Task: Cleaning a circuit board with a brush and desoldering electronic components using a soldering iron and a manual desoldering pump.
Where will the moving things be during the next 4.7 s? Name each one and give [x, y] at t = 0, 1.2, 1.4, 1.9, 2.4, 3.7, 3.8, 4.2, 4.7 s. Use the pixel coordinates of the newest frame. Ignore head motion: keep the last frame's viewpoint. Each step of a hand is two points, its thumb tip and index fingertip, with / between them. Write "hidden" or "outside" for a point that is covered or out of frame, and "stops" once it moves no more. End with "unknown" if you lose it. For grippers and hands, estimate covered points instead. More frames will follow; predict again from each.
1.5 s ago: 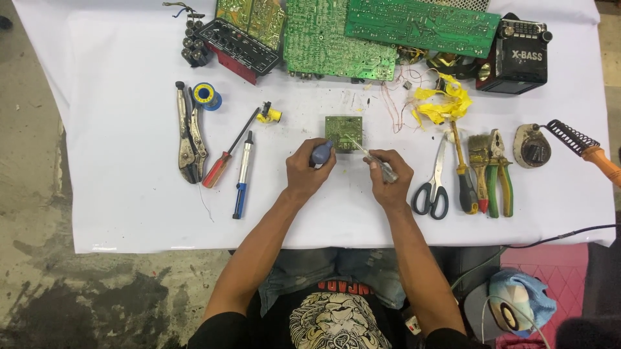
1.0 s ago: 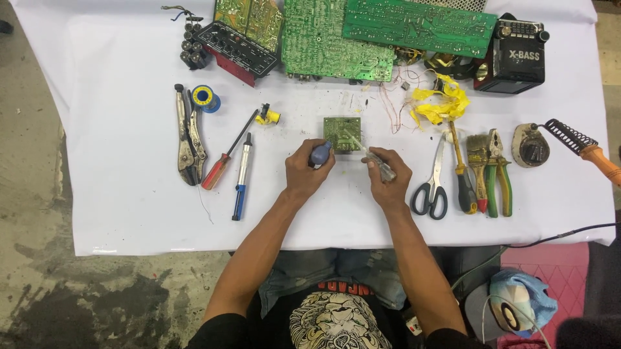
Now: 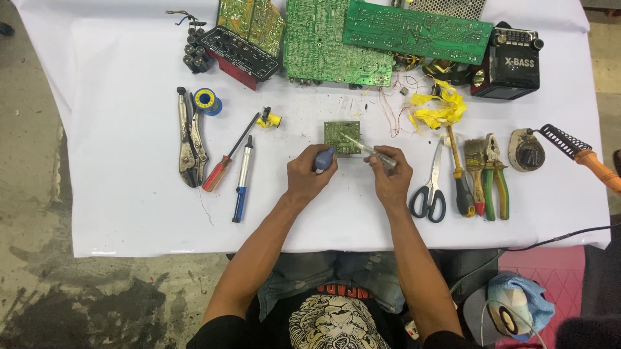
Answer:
blue-handled screwdriver: [324, 159] [319, 150] [318, 150] [320, 149] [317, 148] [321, 153] stops
clear-handled tester screwdriver: [373, 151] [378, 154] [383, 152] [376, 155] [383, 151] [385, 150] [380, 155] [388, 158] [380, 155]
left hand: [334, 155]/[328, 150] [329, 150]/[324, 138] [329, 149]/[323, 136] [333, 150]/[326, 139] [330, 148]/[323, 136] [332, 150]/[325, 142] stops
right hand: [372, 156]/[375, 150] [376, 156]/[378, 149] [382, 156]/[382, 149] [382, 155]/[379, 152] [388, 152]/[386, 149] [391, 152]/[388, 151] [386, 153]/[383, 154] stops

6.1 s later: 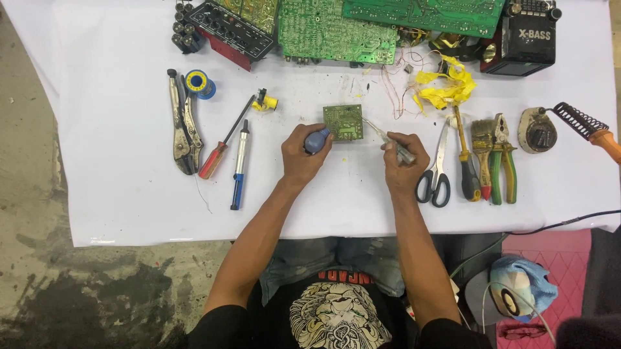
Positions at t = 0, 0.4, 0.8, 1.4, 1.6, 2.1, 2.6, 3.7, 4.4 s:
blue-handled screwdriver: [316, 141] [319, 142] [316, 137] [316, 137] [314, 135] [315, 130] [320, 134] [328, 135] [323, 132]
clear-handled tester screwdriver: [391, 142] [382, 147] [381, 144] [377, 144] [379, 140] [378, 138] [380, 139] [387, 135] [380, 140]
left hand: [331, 136]/[324, 127] [334, 138]/[327, 130] [333, 137]/[327, 126] [334, 136]/[326, 125] [333, 134]/[322, 123] [339, 131]/[331, 122] [338, 129]/[328, 119] [343, 131]/[335, 123] [338, 127]/[329, 118]
right hand: [390, 142]/[388, 136] [386, 143]/[378, 141] [376, 142]/[378, 138] [373, 142]/[369, 135] [376, 138]/[372, 133] [377, 140]/[374, 131] [381, 140]/[378, 133] stops

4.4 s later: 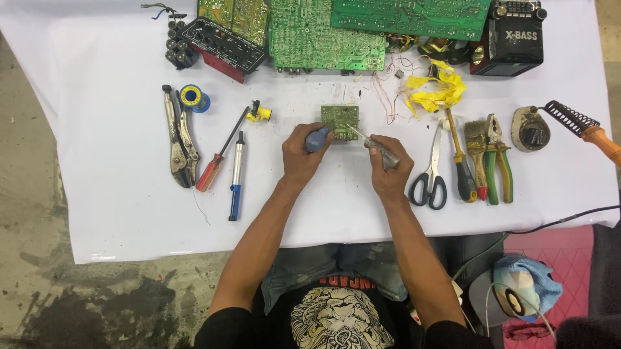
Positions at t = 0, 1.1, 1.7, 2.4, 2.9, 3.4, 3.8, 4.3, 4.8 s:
clear-handled tester screwdriver: [374, 145] [364, 151] [369, 145] [368, 147] [378, 145] [385, 150] [385, 142] [378, 143] [381, 139]
right hand: [374, 145]/[373, 138] [359, 153]/[357, 144] [369, 146]/[367, 136] [368, 147]/[365, 138] [375, 143]/[372, 136] [380, 145]/[376, 141] [384, 142]/[381, 134] [376, 142]/[374, 134] [379, 141]/[380, 132]

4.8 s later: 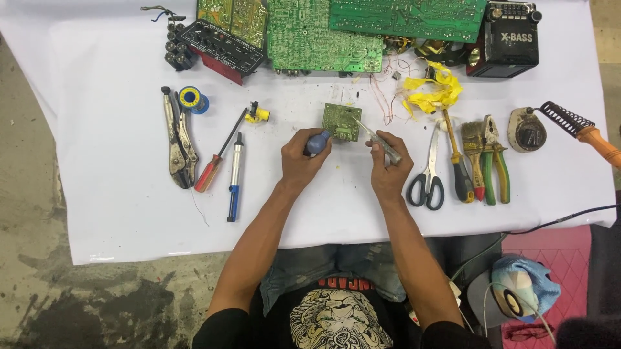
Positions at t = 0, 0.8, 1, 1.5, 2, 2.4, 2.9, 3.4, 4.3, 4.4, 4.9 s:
right hand: [376, 142]/[377, 134] [370, 138]/[369, 122] [367, 141]/[366, 126] [370, 149]/[368, 136] [374, 145]/[371, 136] [380, 142]/[377, 134] [378, 143]/[376, 134] [372, 147]/[368, 139] [385, 144]/[381, 138] [384, 145]/[378, 141] [381, 146]/[377, 142]

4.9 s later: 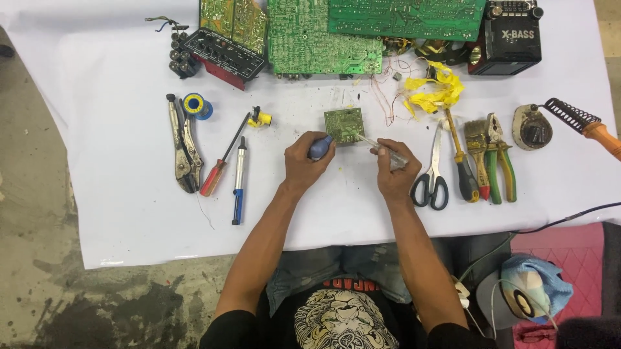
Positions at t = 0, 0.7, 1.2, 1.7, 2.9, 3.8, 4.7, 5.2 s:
blue-handled screwdriver: [320, 147] [316, 137] [316, 137] [318, 134] [318, 137] [317, 138] [322, 143] [321, 141]
clear-handled tester screwdriver: [383, 149] [376, 148] [382, 142] [371, 146] [378, 135] [377, 144] [381, 146] [380, 148]
left hand: [334, 143]/[324, 137] [328, 139]/[321, 126] [330, 137]/[323, 126] [330, 134]/[324, 122] [330, 135]/[324, 124] [330, 137]/[323, 125] [336, 143]/[330, 132] [334, 141]/[327, 130]
right hand: [381, 146]/[377, 143] [373, 147]/[372, 140] [377, 143]/[380, 133] [368, 149]/[369, 139] [376, 143]/[379, 128] [374, 145]/[373, 136] [380, 146]/[377, 139] [381, 147]/[376, 141]

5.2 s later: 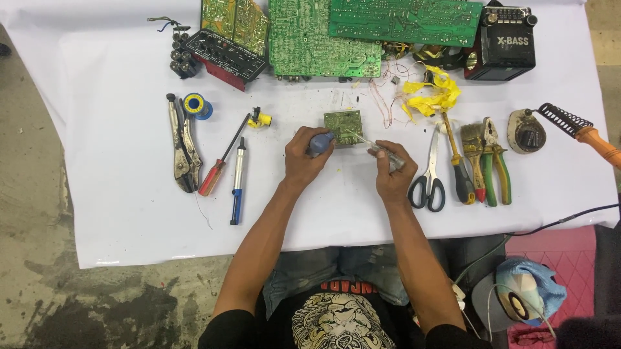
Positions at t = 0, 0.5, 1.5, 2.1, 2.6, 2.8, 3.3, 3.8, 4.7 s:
right hand: [380, 149]/[375, 143] [378, 149]/[375, 143] [380, 147]/[375, 142] [377, 146]/[375, 137] [369, 154]/[366, 148] [383, 147]/[379, 139] [384, 145]/[381, 139] [383, 148]/[380, 144] [385, 153]/[379, 152]

